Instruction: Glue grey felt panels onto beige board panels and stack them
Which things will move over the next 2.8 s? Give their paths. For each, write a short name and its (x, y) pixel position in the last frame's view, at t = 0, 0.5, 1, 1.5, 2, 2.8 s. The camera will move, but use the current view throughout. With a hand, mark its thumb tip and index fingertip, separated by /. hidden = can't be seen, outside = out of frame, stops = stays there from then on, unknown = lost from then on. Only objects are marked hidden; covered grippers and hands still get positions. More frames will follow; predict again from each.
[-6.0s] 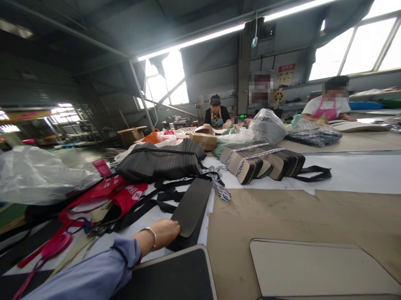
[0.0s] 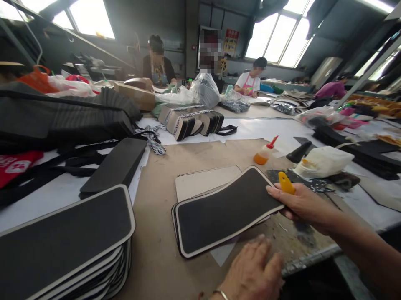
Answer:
yellow-handled glue brush: (289, 192) outside (347, 178) (272, 205) (267, 206) (266, 207)
dark grey felt panel: (227, 212) (265, 194) (253, 188) (217, 223) (218, 222) (216, 226)
beige board panel: (227, 213) (267, 198) (253, 191) (217, 224) (218, 223) (216, 227)
right hand: (263, 189)/(276, 205) (327, 154)/(344, 185) (313, 161)/(319, 182) (259, 210)/(268, 219) (257, 210)/(264, 218) (255, 211)/(260, 217)

